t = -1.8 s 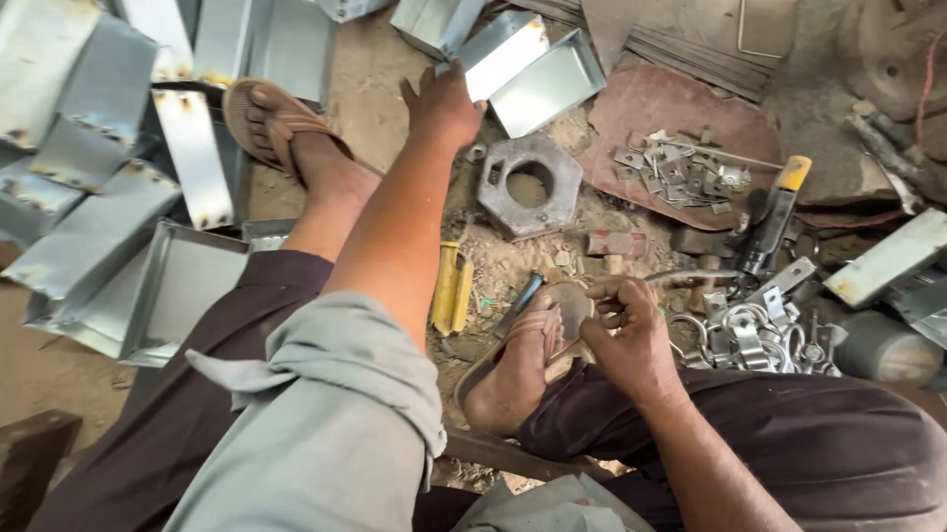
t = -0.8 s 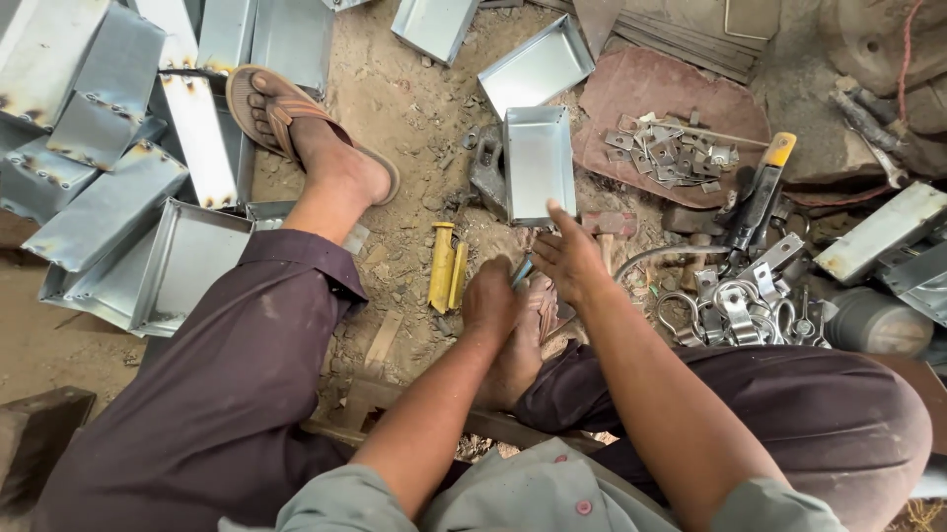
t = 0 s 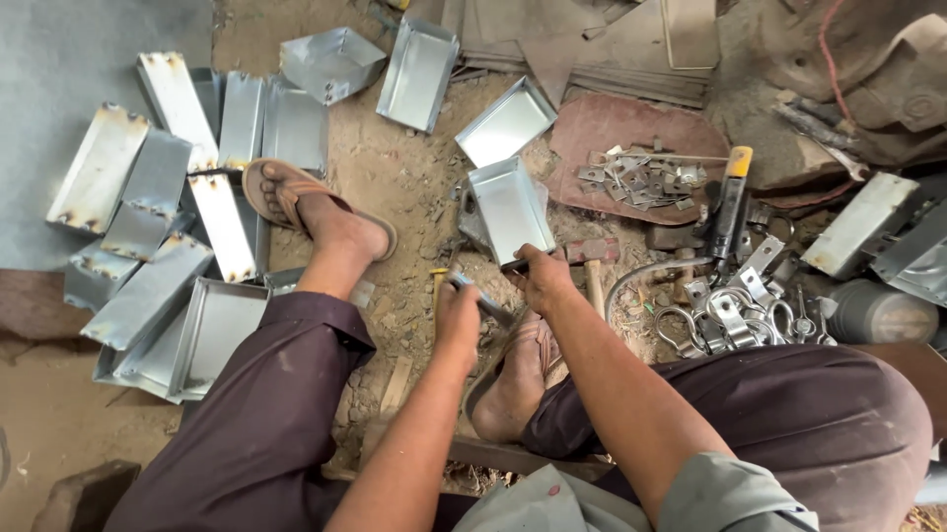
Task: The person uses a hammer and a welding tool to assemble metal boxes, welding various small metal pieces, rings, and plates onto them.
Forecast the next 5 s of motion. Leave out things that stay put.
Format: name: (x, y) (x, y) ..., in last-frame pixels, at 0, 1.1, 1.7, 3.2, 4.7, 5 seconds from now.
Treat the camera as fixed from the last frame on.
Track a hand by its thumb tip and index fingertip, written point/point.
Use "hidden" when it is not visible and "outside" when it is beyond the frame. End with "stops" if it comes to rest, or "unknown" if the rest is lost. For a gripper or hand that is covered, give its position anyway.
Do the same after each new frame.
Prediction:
blue-grey steel punch: (478, 297) (495, 182) (501, 182) (512, 185) (504, 193) (500, 190)
wooden-handled hammer: (593, 273) (589, 282) (615, 249) hidden (854, 270) (588, 192)
left hand: (476, 287)/(473, 288) (512, 199)/(506, 176) (512, 198)/(505, 183) (518, 201)/(508, 189) (511, 209)/(500, 198) (507, 206)/(500, 187)
right hand: (518, 251)/(534, 242) (578, 332)/(599, 316) (602, 309)/(611, 291) (758, 314)/(803, 283) (630, 312)/(641, 311) (612, 296)/(616, 282)

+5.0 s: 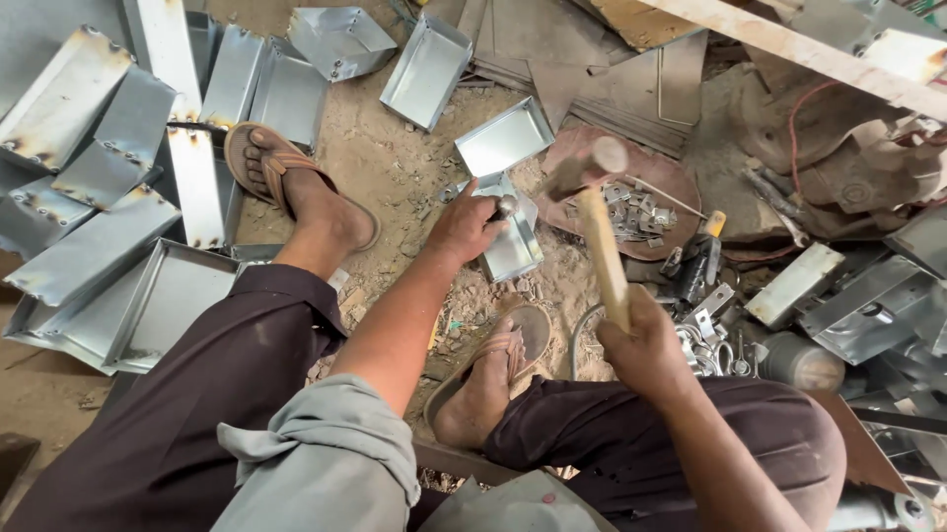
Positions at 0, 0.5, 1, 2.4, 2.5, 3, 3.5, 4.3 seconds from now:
blue-grey steel punch: (503, 208) (496, 227) (488, 248) (476, 324) stops
wooden-handled hammer: (596, 225) (542, 238) (598, 294) (573, 343) (573, 343) (567, 313) (568, 303) (803, 268)
metal ring latch with tab: hidden hidden hidden (556, 264) (544, 262) (487, 223) (493, 194) (489, 196)
left hand: (505, 225)/(501, 206) (501, 232)/(499, 220) (502, 258)/(490, 255) (571, 287)/(547, 250) (567, 286)/(551, 255) (506, 249)/(497, 223) (500, 221)/(499, 196) (492, 223)/(478, 166)
right hand: (603, 324)/(607, 311) (562, 307)/(582, 279) (590, 321)/(585, 324) (607, 291)/(610, 298) (597, 296)/(601, 301) (552, 314)/(572, 307) (551, 333)/(552, 336) (623, 276)/(645, 244)

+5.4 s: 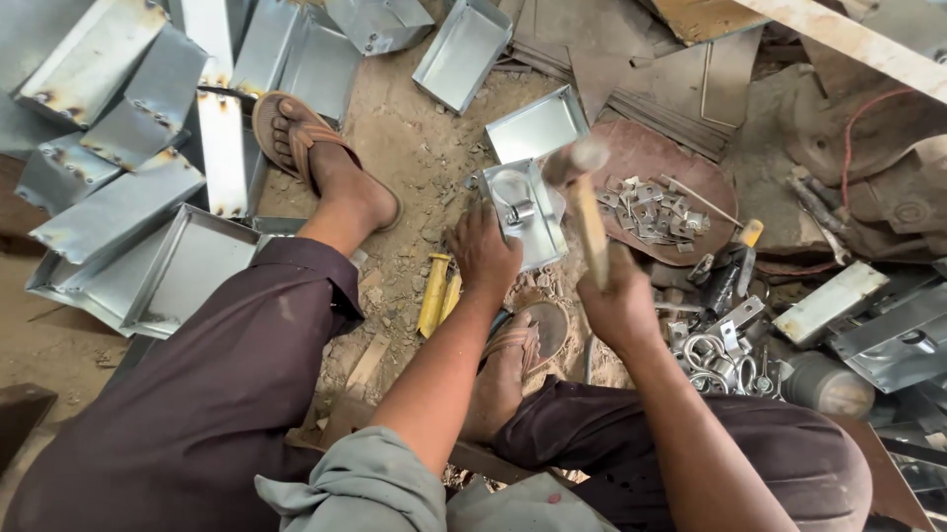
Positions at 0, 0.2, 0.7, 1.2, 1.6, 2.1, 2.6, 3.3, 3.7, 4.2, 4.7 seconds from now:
wooden-handled hammer: (587, 214) (673, 195) (627, 180) (613, 186) (597, 214) (550, 226) (558, 235) (593, 307) (586, 325) stops
metal ring latch with tab: (513, 201) (513, 201) (513, 201) (513, 201) (513, 201) (513, 201) (513, 201) (513, 201) (513, 201) (513, 201) (515, 221)
yellow and black welding electrode holder: (735, 263) (735, 263) (735, 263) (735, 263) (735, 263) (735, 263) (735, 263) (735, 263) (735, 263) (737, 279) (767, 289)
left hand: (507, 237)/(486, 201) (510, 237)/(489, 201) (506, 237)/(489, 203) (504, 235)/(491, 202) (507, 239)/(491, 203) (507, 238)/(497, 208) (509, 241)/(490, 202) (526, 235)/(495, 222) (486, 257)/(466, 237) (465, 239)/(506, 204) (499, 242)/(506, 229)
right hand: (591, 279)/(598, 254) (627, 270)/(636, 257) (606, 249)/(620, 248) (604, 255)/(617, 254) (605, 278)/(611, 266) (563, 283)/(572, 269) (567, 291)/(577, 277) (569, 340)/(581, 355) (790, 283)/(772, 296) (735, 276)/(719, 281) (766, 283)/(741, 270)

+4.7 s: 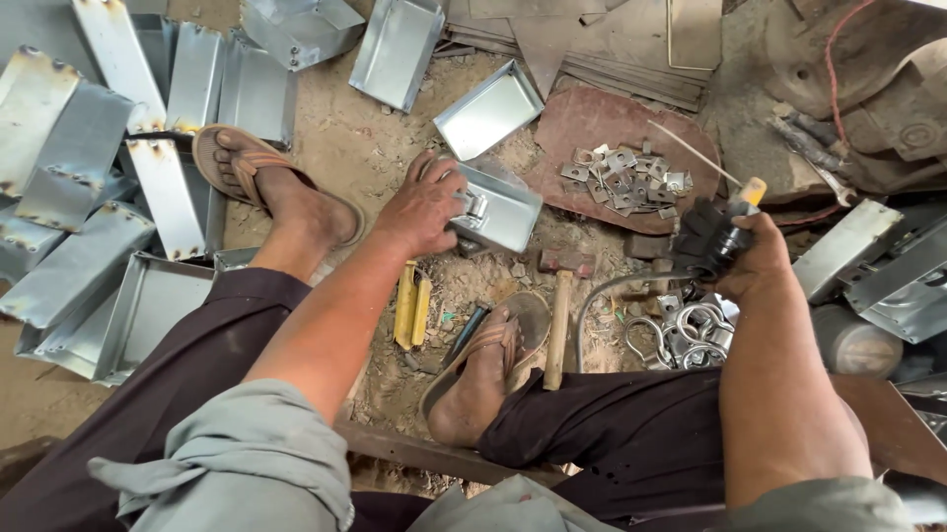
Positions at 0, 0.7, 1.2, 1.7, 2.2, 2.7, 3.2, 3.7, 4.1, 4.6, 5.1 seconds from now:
open galvanized metal box: (488, 208) (456, 184) (442, 197) (437, 187) (440, 187) (440, 186) (439, 185) (438, 185) (439, 187) (442, 183) (427, 189)
metal ring latch with tab: (472, 208) (487, 188) (477, 204) (477, 197) (479, 199) (479, 197) (479, 197) (479, 198) (480, 198) (481, 198) (469, 182)
yellow and black welding electrode holder: (729, 228) (699, 250) (602, 238) (542, 258) (535, 263) (536, 260) (534, 258) (527, 260) (528, 260) (530, 256) (575, 249)
left hand: (448, 234)/(453, 219) (498, 241)/(442, 202) (453, 247)/(433, 221) (454, 238)/(433, 221) (456, 238)/(435, 219) (457, 238)/(436, 218) (457, 234)/(438, 216) (456, 237)/(436, 217) (460, 239)/(438, 210) (459, 233)/(438, 217) (444, 202)/(428, 189)
right hand: (735, 220)/(710, 212) (675, 257)/(672, 220) (555, 288)/(606, 231) (508, 309)/(569, 240) (502, 312)/(558, 239) (506, 310)/(563, 237) (509, 309)/(562, 237) (504, 313)/(555, 238) (507, 314)/(555, 239) (503, 309)/(564, 237) (526, 302)/(589, 230)

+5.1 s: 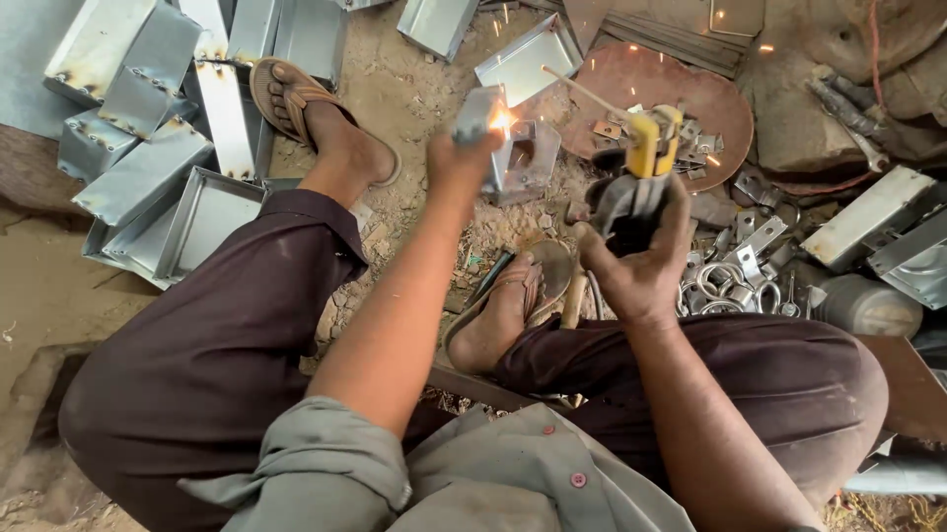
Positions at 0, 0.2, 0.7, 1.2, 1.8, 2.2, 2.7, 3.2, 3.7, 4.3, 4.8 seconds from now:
open galvanized metal box: (481, 130) (480, 136) (476, 140) (473, 136) (476, 136) (475, 137) (476, 137) (476, 135) (468, 146) (482, 180) (483, 177)
metal ring latch with tab: (518, 132) (521, 138) (510, 134) (509, 130) (508, 126) (508, 129) (509, 126) (504, 129) (500, 132) (473, 142) (477, 140)
yellow and black welding electrode holder: (642, 174) (635, 177) (591, 188) (587, 184) (604, 179) (583, 187) (580, 189) (582, 188) (654, 178) (644, 188) (600, 196)
left hand: (499, 141)/(483, 128) (495, 100)/(487, 107) (479, 85)/(473, 102) (476, 86)/(468, 95) (478, 81)/(471, 99) (478, 79)/(469, 98) (479, 79)/(467, 98) (476, 84)/(469, 105) (455, 93)/(432, 113) (425, 154)/(441, 160) (433, 150)/(439, 164)
right hand: (581, 231)/(651, 166) (582, 235)/(658, 169) (553, 244)/(613, 171) (552, 246)/(612, 176) (558, 243)/(620, 168) (551, 248)/(607, 175) (548, 249)/(607, 177) (545, 249)/(591, 174) (594, 233)/(668, 176) (594, 236)/(658, 183) (559, 246)/(617, 192)

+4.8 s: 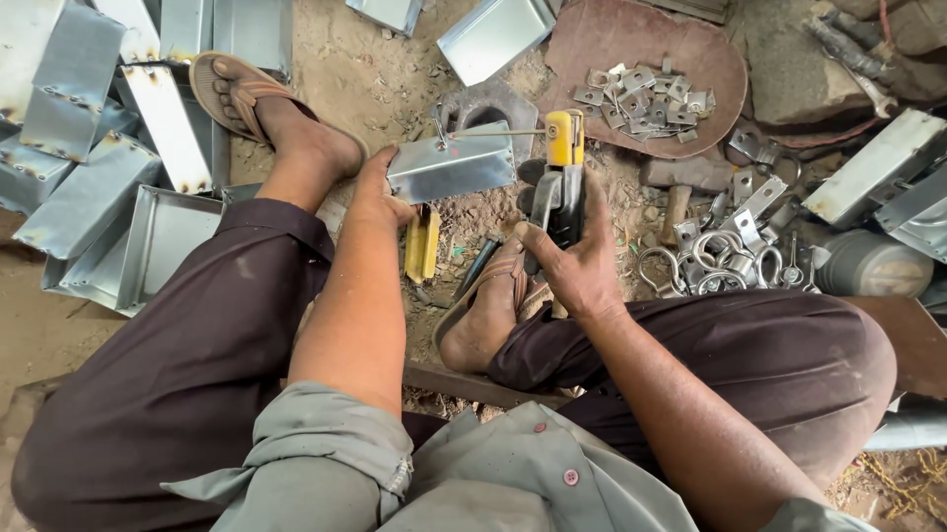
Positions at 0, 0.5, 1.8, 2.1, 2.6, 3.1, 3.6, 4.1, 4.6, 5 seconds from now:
open galvanized metal box: (453, 164) (457, 162) (458, 169) (458, 169) (450, 170) (453, 169) (491, 138) (502, 132) stops
metal ring latch with tab: (441, 127) hidden (450, 133) (450, 134) (463, 130) (478, 125) (495, 121) stops
yellow and black welding electrode holder: (561, 173) (554, 170) (560, 157) (528, 167) (517, 165) (518, 164) (772, 158) (827, 175) (864, 176) (858, 179)
left hand: (397, 143)/(406, 156) (396, 141)/(408, 153) (397, 144)/(410, 149) (396, 144)/(409, 149) (399, 144)/(410, 151) (403, 142)/(409, 148) (436, 114)/(443, 115) (461, 110)/(463, 125) (608, 185)/(614, 172) (603, 172)/(605, 146)
right hand: (524, 229)/(579, 166) (516, 226)/(569, 162) (519, 225)/(579, 148) (499, 229)/(550, 142) (496, 232)/(539, 142) (498, 228)/(531, 140) (682, 214)/(761, 146) (746, 217)/(814, 169) (772, 211)/(855, 167) (767, 211)/(845, 174)

